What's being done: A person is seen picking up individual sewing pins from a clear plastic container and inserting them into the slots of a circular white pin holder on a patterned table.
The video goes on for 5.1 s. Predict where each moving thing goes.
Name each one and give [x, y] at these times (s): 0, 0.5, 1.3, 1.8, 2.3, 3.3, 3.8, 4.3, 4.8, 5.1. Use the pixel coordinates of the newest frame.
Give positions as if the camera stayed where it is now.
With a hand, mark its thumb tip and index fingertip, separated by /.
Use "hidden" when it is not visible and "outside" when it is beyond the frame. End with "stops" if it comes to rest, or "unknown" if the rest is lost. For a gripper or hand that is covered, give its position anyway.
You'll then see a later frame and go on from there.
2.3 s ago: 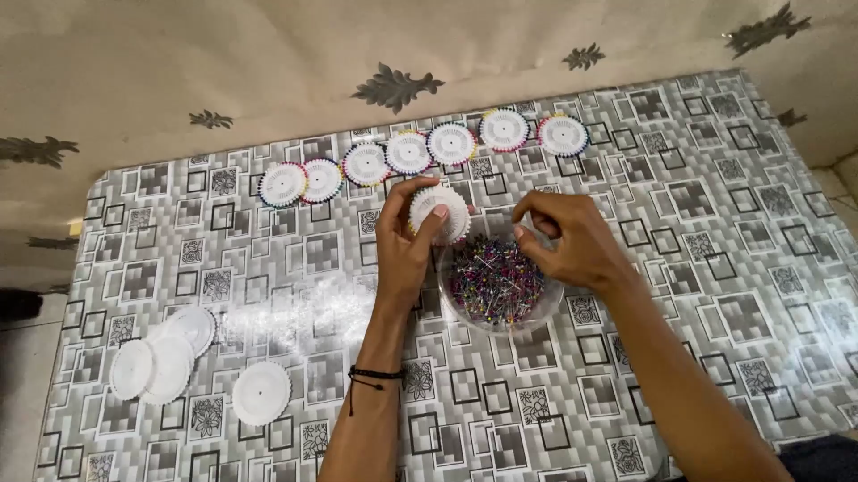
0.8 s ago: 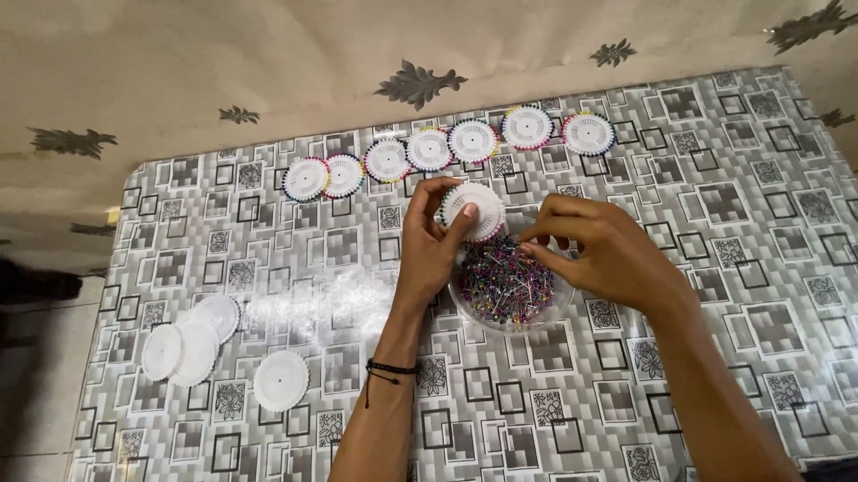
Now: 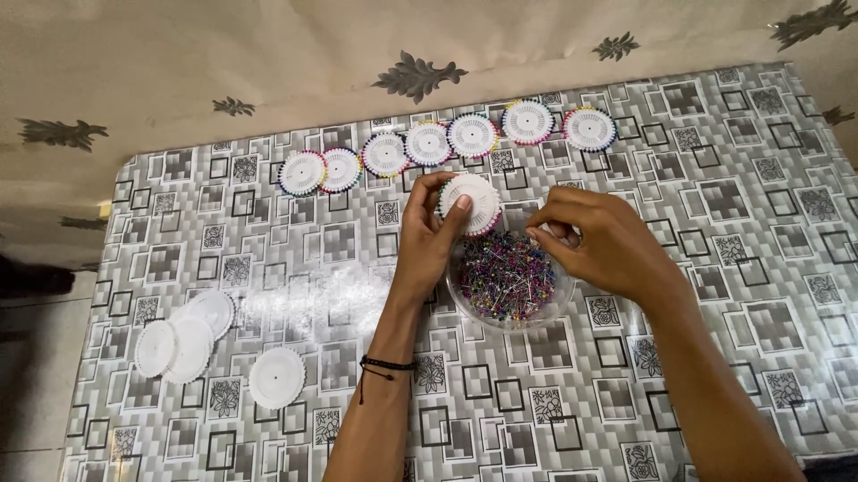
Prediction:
white circular pin holder: [469, 205] [469, 201] [469, 203] [470, 203] [468, 204] [488, 218] stops
left hand: [465, 199]/[456, 175] [464, 200]/[461, 179] [465, 199]/[463, 179] [465, 201]/[463, 181] [464, 201]/[456, 184] [484, 217]/[475, 201] stops
right hand: [536, 236]/[534, 234] [519, 266]/[507, 241] [523, 266]/[526, 258] [520, 287]/[522, 255] [543, 280]/[529, 240] [545, 262]/[535, 251] [541, 273]/[533, 254] [534, 259]/[529, 252] [551, 290]/[543, 270] [546, 292]/[538, 274]

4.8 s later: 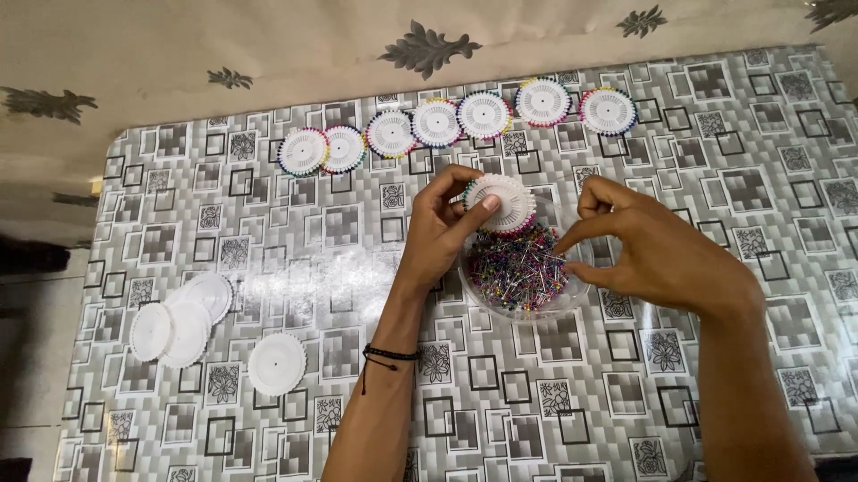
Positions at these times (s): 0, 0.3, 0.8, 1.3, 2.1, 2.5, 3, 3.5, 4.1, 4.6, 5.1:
white circular pin holder: [500, 204] [502, 204] [512, 214] [477, 183] [479, 187] [477, 186] [479, 189] [517, 237] [518, 238] [518, 236] [510, 223]
sewing pin: hidden hidden hidden hidden hidden hidden [497, 285] [536, 199] [532, 198] [521, 206] hidden
left hand: [494, 202]/[485, 183] [498, 205]/[488, 184] [511, 217]/[512, 202] [473, 187]/[461, 163] [474, 184]/[466, 173] [474, 184]/[468, 172] [476, 191]/[473, 174] [519, 237]/[516, 206] [522, 238]/[518, 209] [518, 236]/[511, 210] [510, 224]/[498, 200]
right hand: [563, 280]/[555, 260] [557, 282]/[549, 263] [594, 201]/[587, 198] [542, 256]/[526, 238] [512, 325]/[524, 317] [531, 301]/[526, 301] [515, 289]/[515, 292] [537, 208]/[544, 192] [532, 199]/[540, 187] [526, 210]/[526, 199] [548, 201]/[547, 165]

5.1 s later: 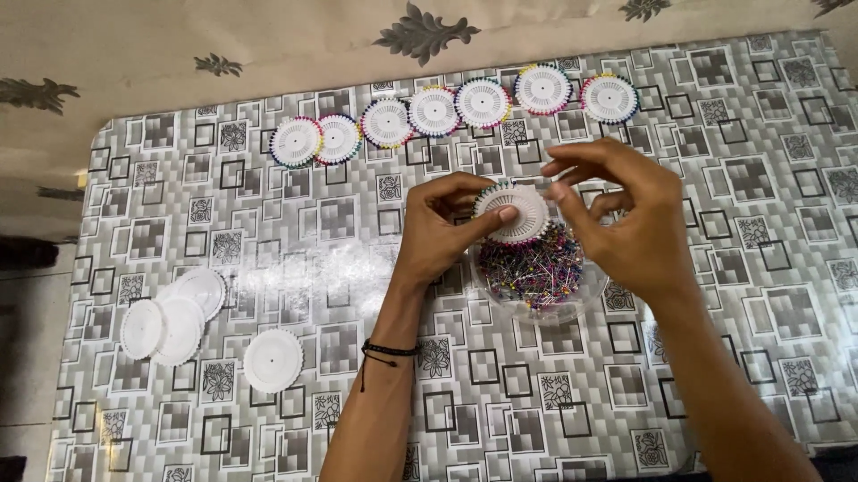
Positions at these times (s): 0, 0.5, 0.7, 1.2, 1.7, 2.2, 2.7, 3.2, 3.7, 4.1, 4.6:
white circular pin holder: [512, 213] [471, 174] [471, 176] [468, 178] [471, 180] [472, 180] [471, 179] [471, 180] [473, 180] [487, 190] [516, 223]
sewing pin: hidden hidden hidden hidden hidden hidden hidden hidden hidden [528, 240] [543, 211]
left hand: [512, 214]/[500, 189] [466, 174]/[450, 155] [467, 175]/[450, 158] [464, 176]/[448, 159] [468, 178]/[452, 159] [468, 177]/[451, 158] [469, 177]/[454, 161] [469, 177]/[454, 161] [470, 180]/[454, 161] [489, 193]/[475, 169] [519, 226]/[515, 206]
right hand: [552, 190]/[551, 152] [513, 281]/[503, 252] [510, 280]/[498, 236] [506, 284]/[504, 230] [493, 283]/[495, 245] [509, 265]/[510, 246] [519, 270]/[506, 238] [504, 277]/[504, 257] [527, 276]/[514, 254] [543, 257]/[535, 235] [550, 220]/[570, 198]

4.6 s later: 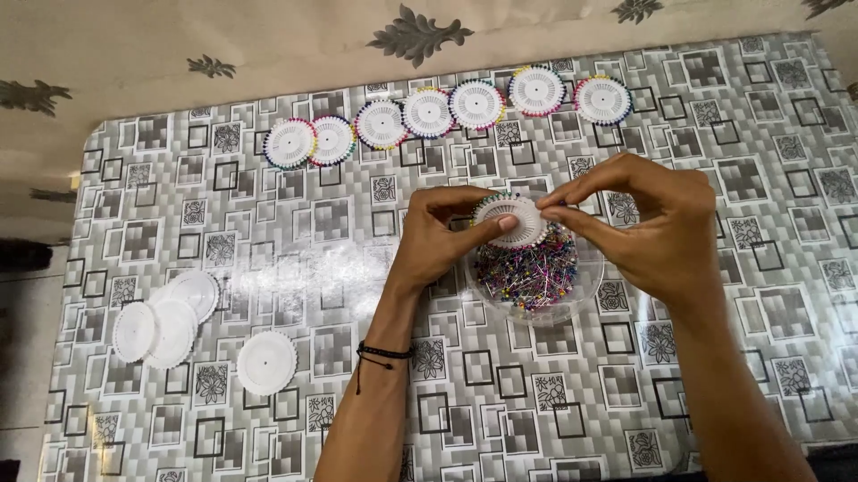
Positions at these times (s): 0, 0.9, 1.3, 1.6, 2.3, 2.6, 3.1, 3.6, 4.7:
white circular pin holder: [511, 221] [515, 230] [514, 224] [513, 223] [465, 180] stops
sewing pin: [538, 209] [522, 200] [519, 200] [517, 197] hidden hidden hidden hidden hidden
left hand: [514, 224]/[510, 204] [520, 231]/[521, 208] [516, 224]/[516, 204] [514, 224]/[513, 205] [463, 179]/[453, 163] stops
right hand: [544, 218]/[564, 195] [534, 204]/[547, 185] [527, 215]/[532, 190] [528, 208]/[532, 193] [508, 295]/[496, 255] [506, 280]/[500, 250] [531, 287]/[518, 220] [531, 275]/[556, 221] [548, 264]/[547, 250]

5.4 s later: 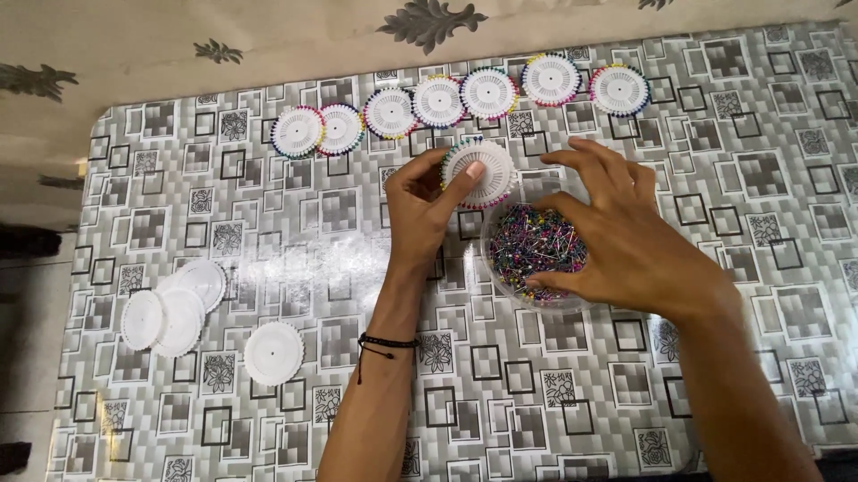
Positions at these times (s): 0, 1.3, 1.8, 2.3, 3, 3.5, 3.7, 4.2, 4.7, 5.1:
right hand: [532, 291]/[531, 208] [545, 259]/[553, 234] [557, 264]/[564, 236] [563, 269]/[561, 236] [573, 255]/[574, 247] [582, 262]/[571, 234] [555, 255]/[553, 215] [559, 231]/[524, 214] [567, 230]/[528, 213] [570, 220]/[558, 187]

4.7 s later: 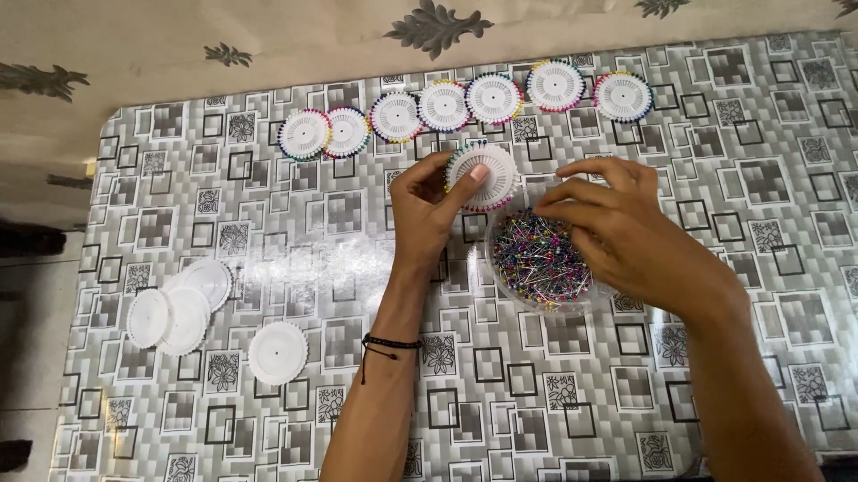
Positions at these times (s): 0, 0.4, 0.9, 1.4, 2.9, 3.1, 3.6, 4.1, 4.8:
right hand: [570, 233]/[531, 216] [574, 223]/[562, 191] [580, 227]/[571, 206] [563, 234]/[527, 206] [561, 234]/[532, 213] [557, 236]/[533, 220] [560, 240]/[534, 230] [557, 249]/[548, 244] [562, 249]/[553, 228]

